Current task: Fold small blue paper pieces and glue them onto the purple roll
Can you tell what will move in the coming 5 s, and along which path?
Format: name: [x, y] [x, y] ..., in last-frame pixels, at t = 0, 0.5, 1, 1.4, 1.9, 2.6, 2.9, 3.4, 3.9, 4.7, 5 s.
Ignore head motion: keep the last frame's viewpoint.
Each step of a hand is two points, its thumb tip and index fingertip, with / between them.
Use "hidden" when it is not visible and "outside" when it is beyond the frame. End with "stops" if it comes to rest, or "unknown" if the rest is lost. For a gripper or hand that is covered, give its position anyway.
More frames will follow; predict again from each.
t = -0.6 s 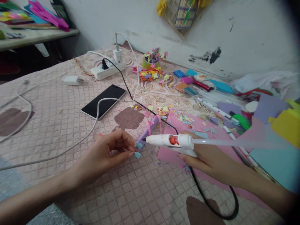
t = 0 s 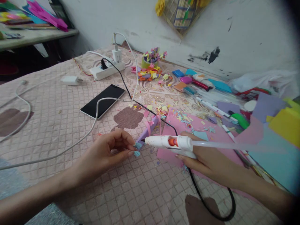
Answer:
white hot glue gun: [173, 144] [176, 145] [181, 150] [181, 150] [182, 150] [186, 150] [183, 147] [173, 143] [173, 145] [181, 152] [187, 161]
small folded blue paper piece: [137, 154] [137, 153] [139, 137] [141, 140] [142, 142] stops
left hand: [134, 152]/[134, 148] [134, 152]/[134, 148] [138, 136]/[136, 130] [140, 139]/[139, 135] [140, 141]/[141, 135] [141, 142]/[142, 134] [141, 142]/[141, 135] [141, 144]/[141, 136] [140, 143]/[141, 136] stops
right hand: [179, 155]/[180, 156] [181, 157]/[180, 158] [185, 163]/[186, 164] [185, 163]/[185, 163] [185, 163]/[184, 163] [188, 164]/[187, 165] [186, 161]/[186, 163] [178, 157]/[178, 158] [180, 158]/[181, 159] [184, 163]/[188, 165] [187, 168]/[195, 175]

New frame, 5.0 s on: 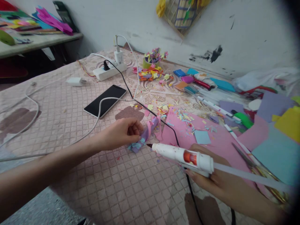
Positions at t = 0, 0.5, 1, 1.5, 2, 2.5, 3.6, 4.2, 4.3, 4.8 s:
white hot glue gun: [187, 159] [194, 168] [185, 158] [171, 145] [169, 144] [175, 146] [194, 167] stops
right hand: [186, 166]/[194, 173] [193, 175]/[201, 183] [188, 172]/[188, 172] [175, 160]/[180, 164] [177, 159]/[179, 162] [181, 164]/[176, 159] [199, 187]/[195, 186] stops

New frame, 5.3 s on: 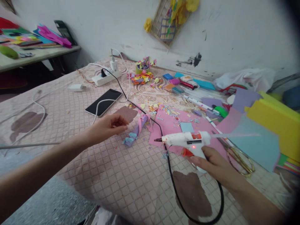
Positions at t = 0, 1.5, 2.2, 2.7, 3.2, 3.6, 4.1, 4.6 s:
white hot glue gun: [189, 141] [193, 139] [193, 139] [193, 140] [193, 140] [192, 140] [187, 141] [165, 136]
left hand: [128, 128]/[128, 127] [132, 134]/[132, 132] [132, 135]/[132, 132] [133, 134]/[133, 132] [131, 132]/[130, 130] [123, 138]/[122, 133] [125, 142]/[125, 137] [126, 142]/[124, 140]
right hand: [188, 156]/[196, 164] [191, 155]/[199, 163] [191, 155]/[199, 164] [191, 156]/[198, 164] [192, 156]/[199, 164] [190, 156]/[198, 164] [186, 157]/[191, 163] [168, 151]/[168, 152]

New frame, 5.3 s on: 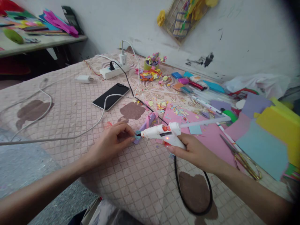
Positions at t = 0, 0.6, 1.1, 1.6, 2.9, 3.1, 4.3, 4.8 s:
white hot glue gun: [164, 133] [163, 134] [162, 136] [164, 137] [164, 138] [164, 138] [167, 140] [178, 147]
right hand: [168, 147]/[167, 147] [167, 148]/[164, 146] [167, 150]/[165, 149] [167, 150]/[166, 150] [168, 151]/[163, 147] [167, 151]/[164, 149] [170, 153]/[169, 154] [179, 160]/[173, 154]

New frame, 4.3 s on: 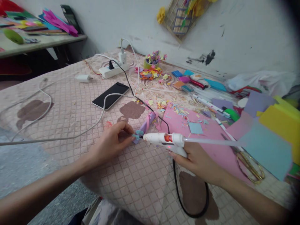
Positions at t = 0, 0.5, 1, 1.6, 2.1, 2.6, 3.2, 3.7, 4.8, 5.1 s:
white hot glue gun: [167, 140] [179, 147] [185, 149] [187, 150] [193, 150] [248, 127] [209, 107] [212, 108] stops
small light blue paper square: [195, 128] [195, 128] [195, 128] [195, 128] [195, 128] [195, 128] [195, 128] [195, 128] [195, 127] [212, 134]
left hand: [134, 137]/[133, 135] [135, 135]/[134, 134] [134, 135]/[134, 133] [134, 137]/[133, 135] [134, 136]/[134, 135] [135, 137]/[133, 135] [133, 137]/[133, 135] [135, 137]/[134, 136] [168, 184]/[176, 189] [212, 160]/[211, 150]
right hand: [171, 153]/[169, 154] [179, 160]/[173, 154] [184, 163]/[179, 160] [186, 164]/[183, 166] [189, 163]/[184, 159] [235, 131]/[237, 140] [204, 111]/[206, 116] [223, 119]/[221, 113] [199, 134]/[193, 130] [213, 132]/[207, 127]

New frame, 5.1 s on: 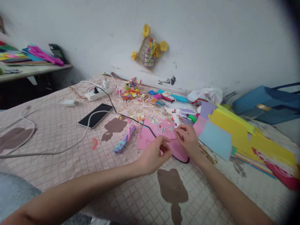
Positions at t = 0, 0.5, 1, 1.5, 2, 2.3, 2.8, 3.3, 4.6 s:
small light blue paper square: [176, 135] [179, 144] [178, 149] [176, 153] [172, 148] [172, 147] [175, 152] [165, 137] [163, 136]
gold-handled scissors: [204, 151] [204, 151] [204, 151] [204, 151] [201, 146] [207, 143] [186, 149] [177, 156] [174, 158]
left hand: [172, 152]/[172, 145] [178, 148]/[174, 143] [171, 154]/[178, 151] [176, 153]/[173, 147] [174, 149]/[167, 150] [173, 147]/[166, 149] [179, 154]/[174, 154] [169, 138]/[166, 138] [167, 136]/[166, 138]
right hand: [176, 133]/[172, 131] [195, 143]/[187, 137] [185, 146]/[182, 151] [177, 150]/[176, 152] [202, 150]/[209, 153] [206, 144]/[207, 145] [178, 154]/[180, 158] [177, 158]/[171, 167] [174, 161]/[170, 170]

